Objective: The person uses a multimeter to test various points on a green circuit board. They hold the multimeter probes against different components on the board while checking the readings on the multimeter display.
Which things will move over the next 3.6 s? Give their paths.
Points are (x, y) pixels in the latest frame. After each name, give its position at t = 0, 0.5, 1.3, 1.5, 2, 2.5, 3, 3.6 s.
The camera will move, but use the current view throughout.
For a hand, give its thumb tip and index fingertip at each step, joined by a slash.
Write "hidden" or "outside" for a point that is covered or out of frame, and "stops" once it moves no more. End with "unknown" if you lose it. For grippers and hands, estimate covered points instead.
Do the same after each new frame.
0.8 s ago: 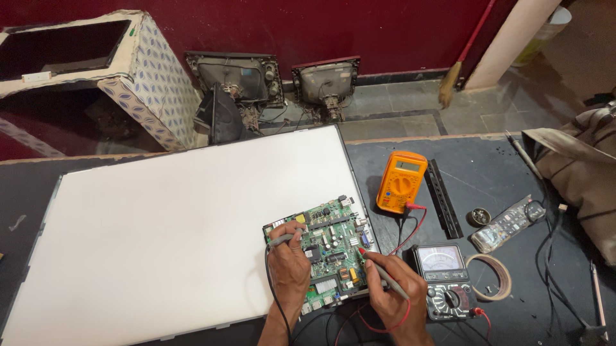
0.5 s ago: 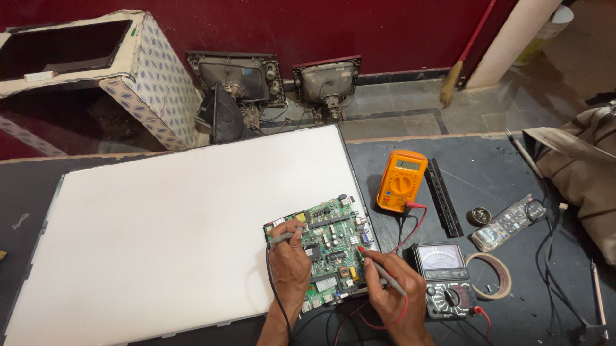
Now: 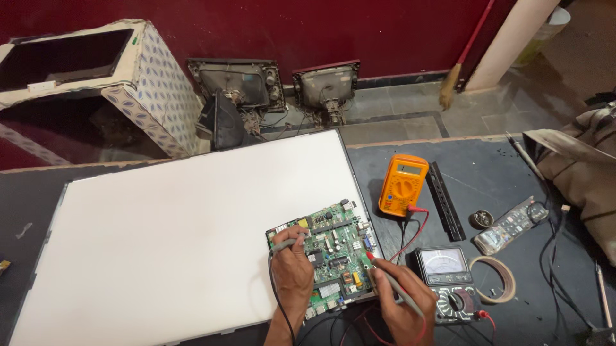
grey multimeter probe with red tip and lead: (395, 284) (456, 320) (456, 326) (431, 331) (414, 308) (400, 281) (396, 278) (394, 279)
grey multimeter probe with black lead: (288, 243) (288, 239) (287, 228) (292, 227) (298, 233) stops
left hand: (298, 234)/(297, 233) (297, 232)/(295, 230) (298, 222)/(294, 219) (303, 222)/(300, 219) (309, 227)/(305, 224) stops
right hand: (380, 273)/(380, 261) (446, 306)/(439, 295) (438, 312)/(434, 300) (414, 321)/(412, 306) (399, 292)/(396, 280) (381, 267)/(376, 262) stops

